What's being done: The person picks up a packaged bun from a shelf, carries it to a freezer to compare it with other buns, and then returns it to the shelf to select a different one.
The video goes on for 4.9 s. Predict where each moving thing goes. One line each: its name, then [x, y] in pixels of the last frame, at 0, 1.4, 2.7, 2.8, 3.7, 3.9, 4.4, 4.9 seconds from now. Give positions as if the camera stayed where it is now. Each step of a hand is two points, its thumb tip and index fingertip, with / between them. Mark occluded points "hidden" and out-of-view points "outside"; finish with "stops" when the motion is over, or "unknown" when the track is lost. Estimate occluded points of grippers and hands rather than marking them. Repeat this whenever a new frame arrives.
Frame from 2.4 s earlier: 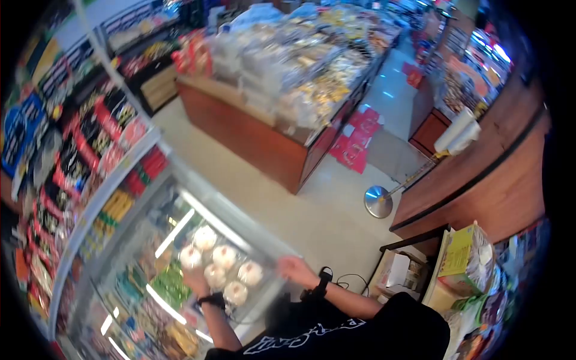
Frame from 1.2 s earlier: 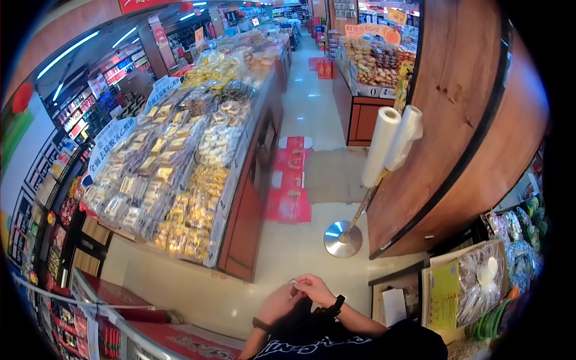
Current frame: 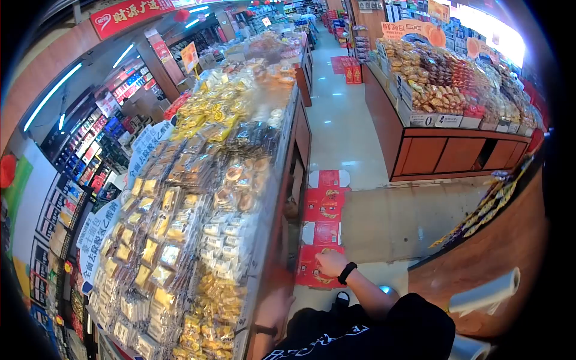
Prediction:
round white bun in clear wrapper: hidden [271, 128] [271, 128] [271, 128] [271, 111] [290, 103] [295, 117] [309, 162]
left hand: [295, 296]/[283, 287] [313, 139]/[308, 142] [260, 120]/[249, 119] [261, 122]/[249, 121] [278, 103]/[274, 103] [290, 95]/[286, 98] [293, 102]/[285, 108] [303, 147]/[301, 153]
right hand: [321, 263]/[321, 258] [331, 133]/[335, 135] [288, 102]/[288, 104] [287, 106]/[285, 109] [294, 99]/[288, 102] [295, 93]/[287, 96] [299, 108]/[293, 111] [310, 139]/[305, 149]

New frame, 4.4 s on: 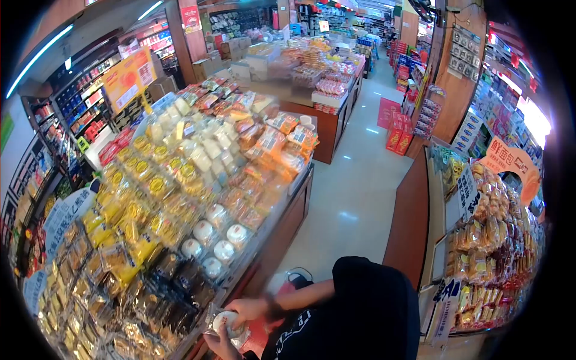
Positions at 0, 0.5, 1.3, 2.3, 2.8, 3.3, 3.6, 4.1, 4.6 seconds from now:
round white bun in clear wrapper: [228, 325] outside outside hidden hidden hidden hidden hidden hidden
left hand: [224, 324]/[208, 321] outside outside unknown
right hand: [235, 328]/[226, 318] outside outside unknown

